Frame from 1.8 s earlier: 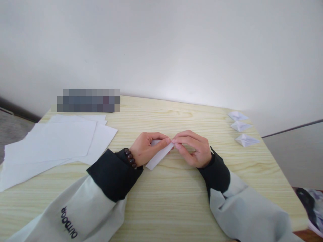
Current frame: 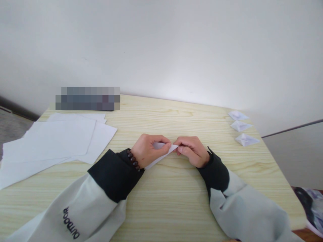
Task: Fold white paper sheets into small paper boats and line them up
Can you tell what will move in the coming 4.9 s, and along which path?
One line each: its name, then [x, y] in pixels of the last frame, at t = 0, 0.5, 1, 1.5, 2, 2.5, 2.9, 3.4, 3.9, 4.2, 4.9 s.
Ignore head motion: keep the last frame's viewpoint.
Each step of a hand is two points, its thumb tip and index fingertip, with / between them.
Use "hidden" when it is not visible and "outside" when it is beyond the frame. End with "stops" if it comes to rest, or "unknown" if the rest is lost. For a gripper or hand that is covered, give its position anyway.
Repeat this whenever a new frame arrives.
folded white paper: [161, 151] [160, 151] [167, 141] [173, 134] [174, 137] [176, 135] [177, 135] [178, 136] [178, 138] stops
left hand: [171, 145]/[171, 148] [171, 146]/[171, 148] [172, 143]/[170, 129] [169, 138]/[164, 133] [168, 138]/[160, 135] [168, 138]/[160, 134] [167, 131]/[167, 137] [168, 138]/[167, 138] [171, 144]/[169, 142] [166, 144]/[170, 137] [167, 143]/[168, 142]
right hand: [178, 147]/[174, 154] [176, 147]/[174, 153] [182, 139]/[183, 146] [182, 135]/[182, 135] [181, 141]/[180, 139] [181, 139]/[183, 131] [182, 139]/[182, 134] [182, 140]/[182, 134] [181, 140]/[180, 137] [180, 140]/[179, 138] [179, 142]/[178, 140]

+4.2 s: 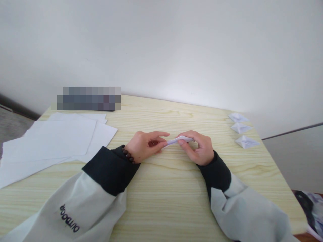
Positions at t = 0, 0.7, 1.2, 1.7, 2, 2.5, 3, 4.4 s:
left hand: [167, 145]/[170, 138] [167, 144]/[168, 143] [166, 143]/[165, 146] [166, 141]/[164, 141] [165, 138]/[163, 141] [165, 137]/[164, 139] [165, 139]/[163, 141] [168, 140]/[165, 139]

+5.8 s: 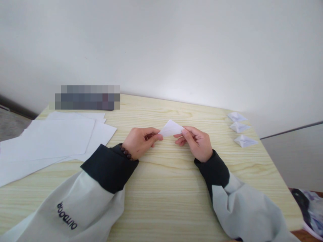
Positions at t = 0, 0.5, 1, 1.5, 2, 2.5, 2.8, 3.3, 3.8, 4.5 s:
folded white paper: [171, 128] [172, 127] [171, 136] [171, 136] [168, 132] [169, 137] [167, 136] [165, 141] [165, 142] [167, 137]
left hand: [163, 137]/[163, 138] [163, 135]/[163, 130] [168, 145]/[168, 126] [167, 144]/[166, 128] [165, 137]/[167, 123] [171, 136]/[169, 124] [164, 141]/[166, 122] [166, 137]/[164, 129] [168, 134]/[165, 131] [173, 144]/[169, 138]
right hand: [183, 131]/[178, 130] [183, 130]/[178, 131] [175, 142]/[175, 131] [173, 140]/[171, 137] [170, 139]/[169, 133] [173, 137]/[168, 129] [175, 139]/[168, 131] [176, 140]/[166, 133] [171, 141]/[171, 142] [175, 135]/[173, 141]

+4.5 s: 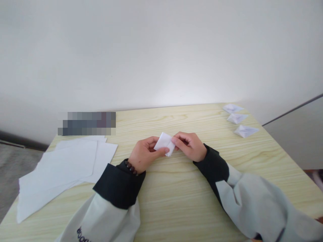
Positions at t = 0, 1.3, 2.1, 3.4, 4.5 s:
folded white paper: [165, 144] [166, 144] [166, 152] [166, 140] [170, 150]
left hand: [171, 150]/[168, 144] [174, 152]/[168, 152] [167, 141]/[164, 143] [173, 150]/[166, 146] [173, 153]/[169, 154]
right hand: [172, 140]/[172, 146] [172, 141]/[173, 147] [170, 146]/[170, 150] [174, 139]/[173, 138] [172, 140]/[173, 146]

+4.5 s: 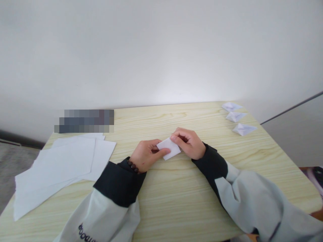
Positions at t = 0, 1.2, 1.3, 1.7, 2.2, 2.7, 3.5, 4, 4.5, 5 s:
folded white paper: [169, 148] [167, 144] [167, 144] [167, 144] [166, 144] [167, 144] [167, 145] [167, 144] [166, 142] [166, 139]
left hand: [172, 151]/[168, 152] [162, 146]/[165, 143] [162, 147]/[166, 143] [162, 144]/[164, 143] [160, 140]/[159, 140] [161, 139]/[159, 140] [161, 141]/[165, 137] [161, 141]/[165, 136] [161, 139]/[161, 131] [163, 138]/[165, 137]
right hand: [171, 138]/[172, 144] [174, 148]/[170, 145] [175, 146]/[169, 145] [173, 143]/[170, 143] [172, 139]/[169, 138] [173, 139]/[168, 135] [184, 140]/[173, 144] [184, 140]/[174, 145] [172, 140]/[170, 137] [172, 139]/[173, 139]

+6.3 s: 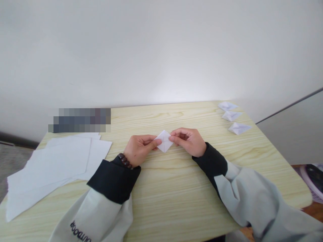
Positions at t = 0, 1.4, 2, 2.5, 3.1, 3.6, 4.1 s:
folded white paper: [164, 141] [164, 144] [164, 147] [164, 151] [164, 149] [159, 139] [162, 145]
left hand: [164, 141]/[163, 141] [159, 142]/[157, 142] [158, 145]/[159, 144] [154, 149]/[159, 149] [160, 149]/[159, 143] [158, 136]/[156, 135] [159, 142]/[158, 143]
right hand: [170, 139]/[170, 139] [168, 142]/[168, 140] [174, 144]/[167, 144] [174, 147]/[167, 148] [167, 148]/[168, 142] [164, 138]/[164, 140] [163, 142]/[163, 143]

